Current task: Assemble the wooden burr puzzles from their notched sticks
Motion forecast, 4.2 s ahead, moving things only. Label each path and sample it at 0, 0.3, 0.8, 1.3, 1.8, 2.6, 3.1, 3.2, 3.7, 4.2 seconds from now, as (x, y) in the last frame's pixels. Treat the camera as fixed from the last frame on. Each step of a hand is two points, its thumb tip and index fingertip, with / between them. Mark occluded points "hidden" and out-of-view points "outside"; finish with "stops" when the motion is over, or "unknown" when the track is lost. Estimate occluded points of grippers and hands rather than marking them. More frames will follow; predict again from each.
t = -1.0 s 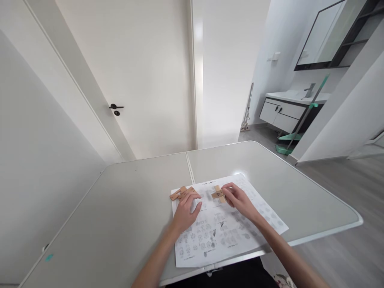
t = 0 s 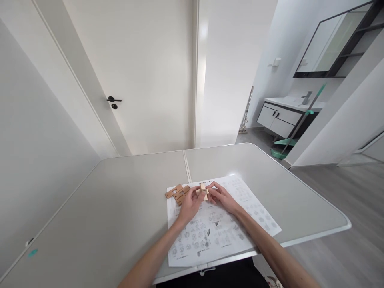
light wooden burr puzzle pieces: (204, 191) (202, 193) (203, 197) (205, 201) (205, 192) (203, 197) (204, 199) (203, 198) (204, 197) (202, 195)
left hand: (204, 192)/(202, 188) (208, 197)/(202, 187) (209, 204)/(202, 188) (211, 209)/(207, 193) (207, 200)/(203, 186) (209, 205)/(202, 188) (212, 209)/(207, 192) (211, 209)/(205, 191) (211, 207)/(205, 188) (208, 201)/(203, 189)
right hand: (210, 189)/(208, 192) (210, 190)/(207, 192) (211, 199)/(206, 200) (209, 208)/(212, 212) (207, 201)/(205, 196) (209, 195)/(206, 202) (207, 207)/(213, 203) (206, 206)/(211, 202) stops

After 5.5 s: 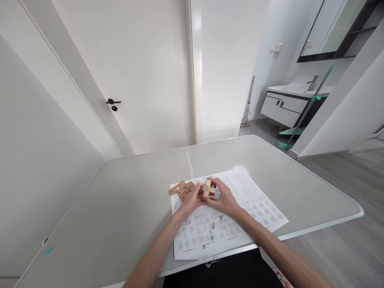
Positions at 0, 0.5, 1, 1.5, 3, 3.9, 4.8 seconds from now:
left hand: (200, 182)/(213, 188) (204, 187)/(209, 186) (202, 185)/(207, 186) (192, 179)/(201, 184) (200, 187)/(204, 191) (208, 199)/(211, 206) (204, 200)/(203, 189)
right hand: (207, 196)/(206, 181) (207, 197)/(205, 182) (208, 195)/(209, 179) (206, 192)/(210, 182) (209, 191)/(205, 188) (213, 184)/(209, 186) (214, 182)/(213, 183)

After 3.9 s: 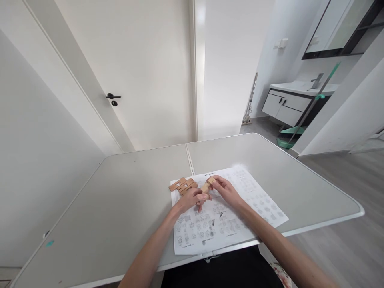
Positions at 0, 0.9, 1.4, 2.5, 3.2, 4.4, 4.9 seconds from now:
light wooden burr puzzle pieces: (206, 186) (206, 188) (207, 188) (201, 189) (198, 188) stops
left hand: (208, 196)/(211, 203) (204, 197)/(203, 186) (206, 199)/(206, 181) (200, 195)/(202, 184) (180, 172)/(183, 173) (169, 171)/(173, 173) (170, 171)/(173, 174)
right hand: (214, 181)/(209, 183) (214, 179)/(213, 180) (213, 180)/(210, 179) (209, 185)/(203, 182) (208, 189)/(200, 182) (215, 189)/(208, 191) (215, 190)/(208, 191)

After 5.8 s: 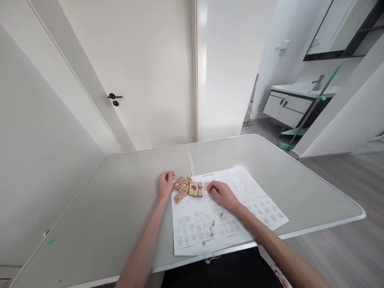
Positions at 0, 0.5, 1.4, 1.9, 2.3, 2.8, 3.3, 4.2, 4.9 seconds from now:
left hand: (172, 172)/(174, 174) (172, 172)/(175, 174) (184, 189)/(181, 183) (184, 191)/(180, 187) (184, 190)/(179, 187) (184, 190)/(179, 187) (184, 190)/(180, 187) (184, 189)/(180, 192) (184, 188)/(180, 191)

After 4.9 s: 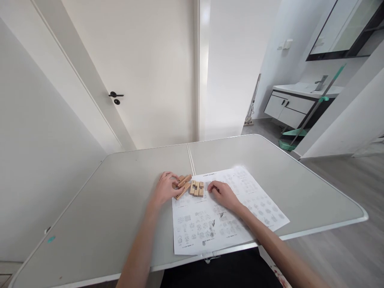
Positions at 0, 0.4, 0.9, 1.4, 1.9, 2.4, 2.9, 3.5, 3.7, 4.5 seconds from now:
flat brown notched stick: (185, 181) (185, 180) (187, 177) (203, 180) (206, 180) (201, 173) (205, 176) stops
flat brown notched stick: (184, 191) (184, 190) (185, 188) (200, 192) (203, 193) (211, 180) (212, 172) stops
left hand: (184, 187)/(180, 190) (184, 186)/(181, 189) (185, 184)/(182, 187) (199, 189)/(198, 191) (200, 182)/(198, 188) (193, 176)/(194, 183) (198, 180)/(198, 186) stops
right hand: (216, 190)/(209, 192) (216, 190)/(209, 192) (215, 190)/(209, 192) (206, 193)/(200, 187) (208, 189)/(204, 190) (214, 180)/(208, 176) (215, 180)/(212, 171) stops

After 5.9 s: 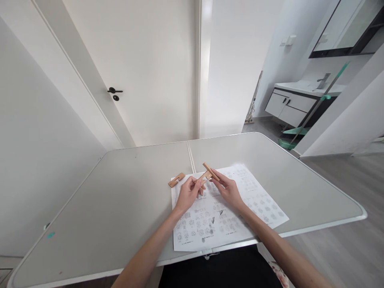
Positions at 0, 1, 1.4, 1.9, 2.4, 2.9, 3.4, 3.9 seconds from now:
flat brown notched stick: (206, 176) (208, 176) (208, 176) (207, 178) (207, 178) (207, 178) (178, 162) (176, 165)
flat brown notched stick: (212, 172) (208, 177) (207, 177) (206, 180) (206, 180) (206, 180) (178, 165) (177, 167)
left hand: (202, 180)/(202, 187) (206, 183)/(203, 190) (207, 185)/(202, 191) (207, 184)/(206, 190) (206, 183)/(206, 189) (206, 184)/(205, 189) (180, 168)/(182, 175) (178, 169)/(181, 175)
right hand: (214, 181)/(211, 170) (211, 183)/(207, 174) (212, 184)/(207, 177) (211, 185)/(206, 179) (211, 185)/(205, 179) (211, 185)/(206, 179) (211, 184)/(213, 168) (207, 191)/(200, 186)

